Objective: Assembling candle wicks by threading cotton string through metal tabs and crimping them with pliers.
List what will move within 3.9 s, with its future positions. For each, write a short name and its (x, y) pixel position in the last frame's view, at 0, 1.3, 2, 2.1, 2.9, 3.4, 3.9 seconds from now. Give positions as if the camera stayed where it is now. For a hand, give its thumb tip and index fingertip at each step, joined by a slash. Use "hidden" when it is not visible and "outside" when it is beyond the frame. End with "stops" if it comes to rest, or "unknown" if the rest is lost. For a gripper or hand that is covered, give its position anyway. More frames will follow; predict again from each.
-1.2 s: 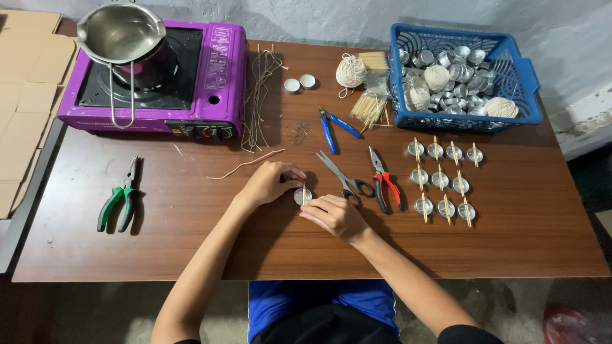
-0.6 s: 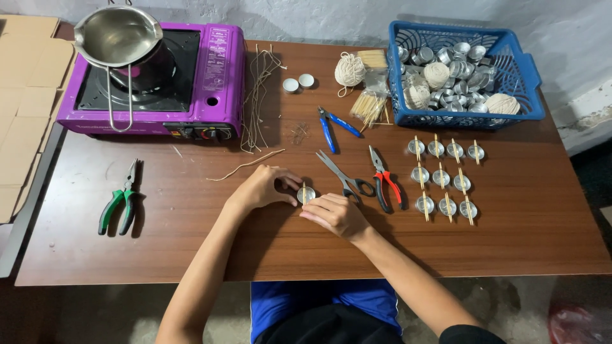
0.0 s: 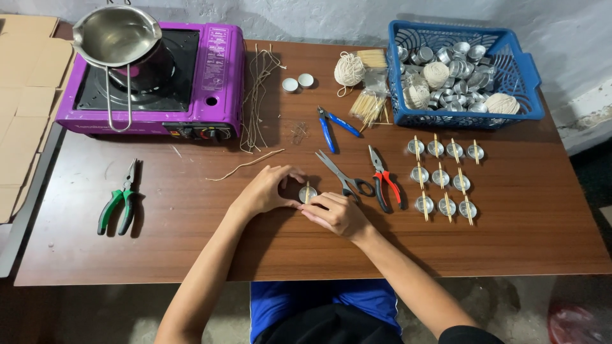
metal tealight cup with wooden wick-holder sticks: (308, 194) (309, 193) (367, 179) (400, 176) (513, 181) (502, 178) (501, 179)
left hand: (302, 213)/(303, 175) (305, 206)/(304, 176) (332, 196)/(334, 173) (352, 189)/(355, 171) (465, 163)/(470, 153) (429, 155)/(432, 149) (407, 155)/(401, 150)
right hand: (303, 211)/(303, 207) (315, 203)/(319, 182) (371, 193)/(379, 168) (401, 188)/(411, 165) (510, 195)/(524, 173) (503, 192)/(511, 161) (523, 159)/(526, 143)

